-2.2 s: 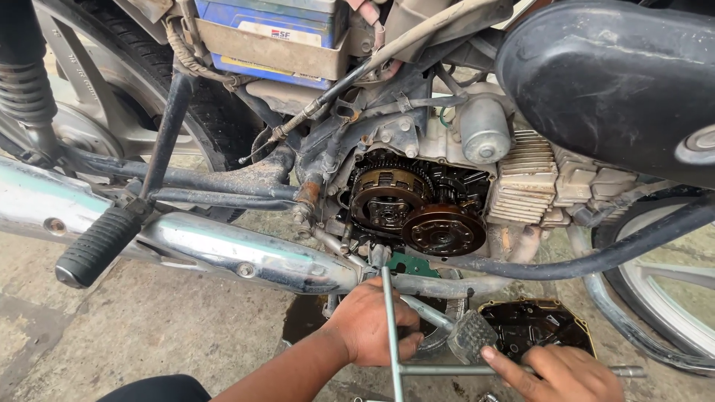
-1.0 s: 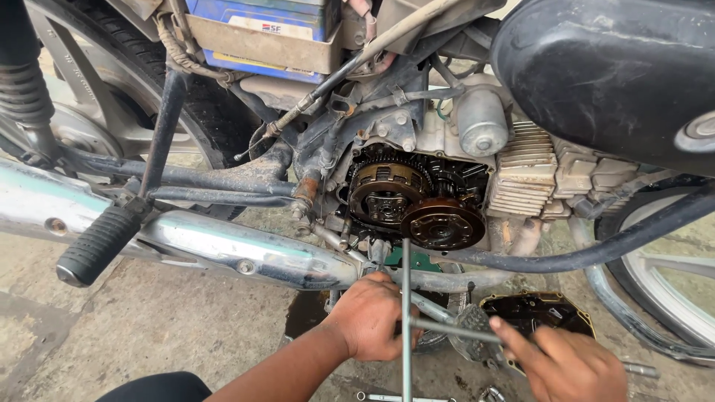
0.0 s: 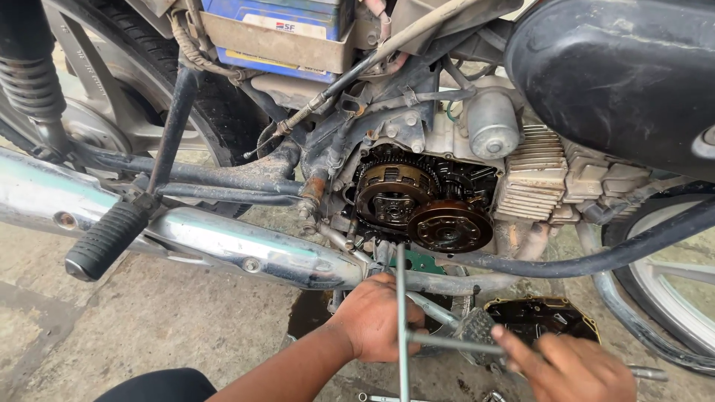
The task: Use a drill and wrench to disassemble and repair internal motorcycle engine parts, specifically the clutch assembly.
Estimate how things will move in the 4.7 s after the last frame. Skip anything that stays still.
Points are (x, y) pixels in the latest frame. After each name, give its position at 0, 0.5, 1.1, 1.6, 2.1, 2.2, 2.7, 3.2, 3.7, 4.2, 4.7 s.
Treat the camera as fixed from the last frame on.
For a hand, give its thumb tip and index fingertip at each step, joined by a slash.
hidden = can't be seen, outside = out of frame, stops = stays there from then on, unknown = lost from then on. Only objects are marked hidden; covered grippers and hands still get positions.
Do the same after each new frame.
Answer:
T-handle socket wrench: (460, 345) (469, 317) (471, 316) (466, 349) (473, 319) (466, 333) (476, 348) (475, 344) (485, 330) (476, 361) (482, 335)
right hand: (516, 358)/(497, 324) (508, 342)/(502, 305) (508, 346)/(500, 315) (508, 361)/(496, 322) (506, 348)/(500, 309) (508, 350)/(499, 315) (516, 367)/(509, 326) (514, 368)/(507, 328) (523, 355)/(514, 326) (514, 369)/(509, 332) (517, 356)/(516, 322)

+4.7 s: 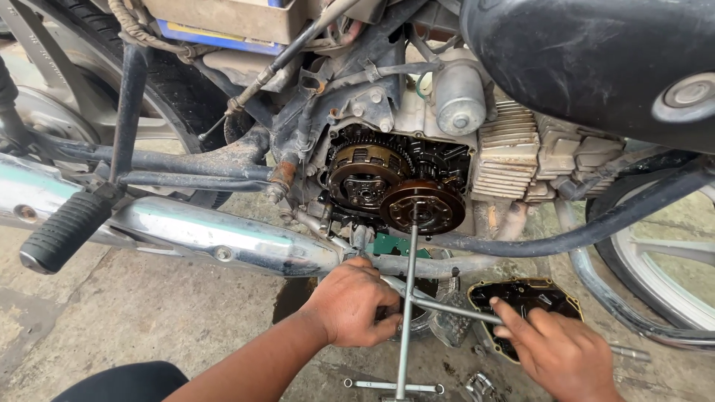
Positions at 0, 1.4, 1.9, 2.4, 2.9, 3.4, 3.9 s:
T-handle socket wrench: (461, 313) (456, 347) (459, 316) (461, 334) (469, 310) (459, 350) (462, 320)
right hand: (496, 332)/(495, 298) (489, 355)/(511, 347) (500, 333)/(518, 333) (493, 341)/(521, 336) (497, 324)/(526, 323) (493, 339)/(526, 340) (492, 330)/(526, 331)

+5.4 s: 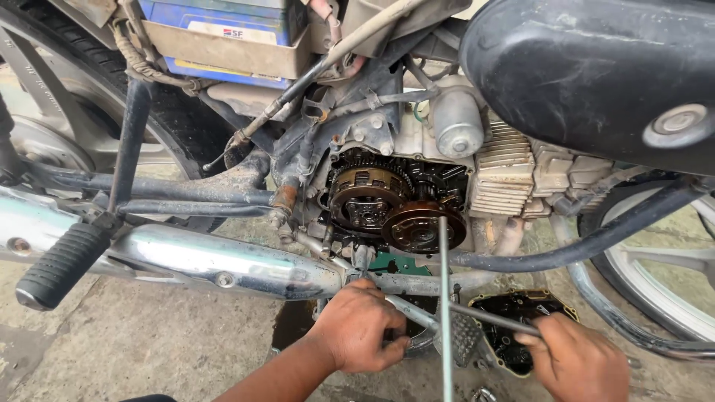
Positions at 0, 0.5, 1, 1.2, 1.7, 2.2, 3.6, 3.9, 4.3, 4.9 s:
T-handle socket wrench: (492, 319) (488, 380) (485, 338) (492, 318) (469, 360) (458, 332) (445, 343) (444, 348) (454, 314) (540, 370)
left hand: (401, 352)/(387, 344) (402, 352)/(387, 347) (401, 352)/(389, 343) (400, 354)/(387, 349) (398, 352)/(387, 346) (398, 352)/(389, 344) (396, 352)/(385, 345) (397, 350)/(387, 343) (392, 349)/(390, 342) (405, 340)/(395, 332)
right hand: (519, 342)/(545, 344) (522, 355)/(545, 351) (515, 352)/(542, 346) (522, 344)/(546, 346) (499, 357)/(525, 358) (488, 346)/(517, 345) (477, 351)/(505, 347) (475, 346)/(504, 339) (477, 326)/(508, 328) (560, 389)/(570, 391)

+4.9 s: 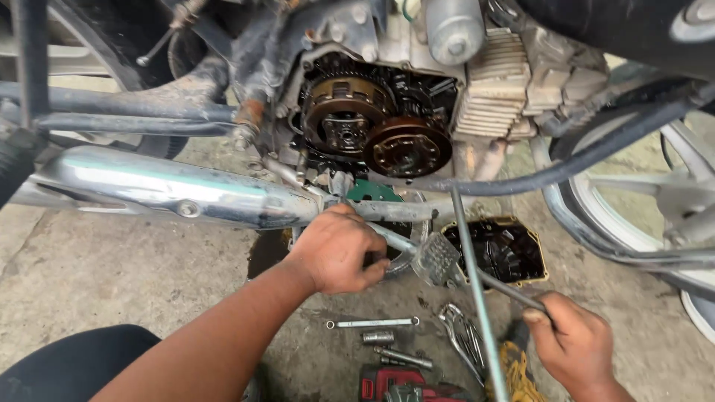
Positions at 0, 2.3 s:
yellow cordless drill: (518, 369) (507, 330)
left hand: (382, 273)/(372, 265) (443, 209)/(473, 236)
right hand: (525, 307)/(534, 308) (465, 396)/(518, 345)

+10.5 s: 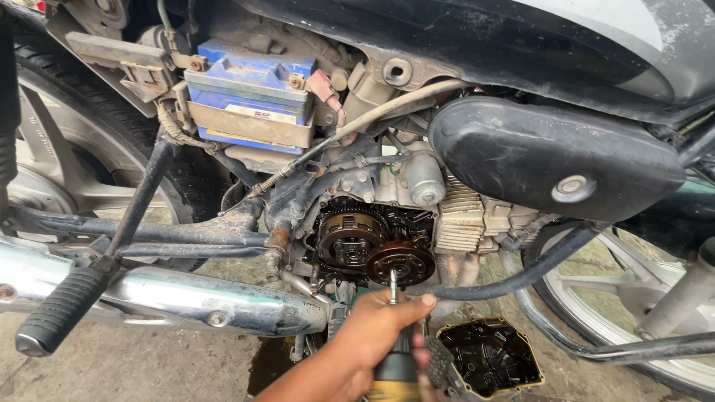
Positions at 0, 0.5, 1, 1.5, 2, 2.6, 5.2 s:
yellow cordless drill: (394, 374) (399, 378) (401, 393) outside outside outside (477, 394)
left hand: (425, 295)/(415, 312) (423, 296)/(413, 316) (445, 297)/(430, 318) (442, 312)/(418, 323) (448, 320)/(430, 331) (458, 309)/(432, 319) (418, 271)/(420, 290)

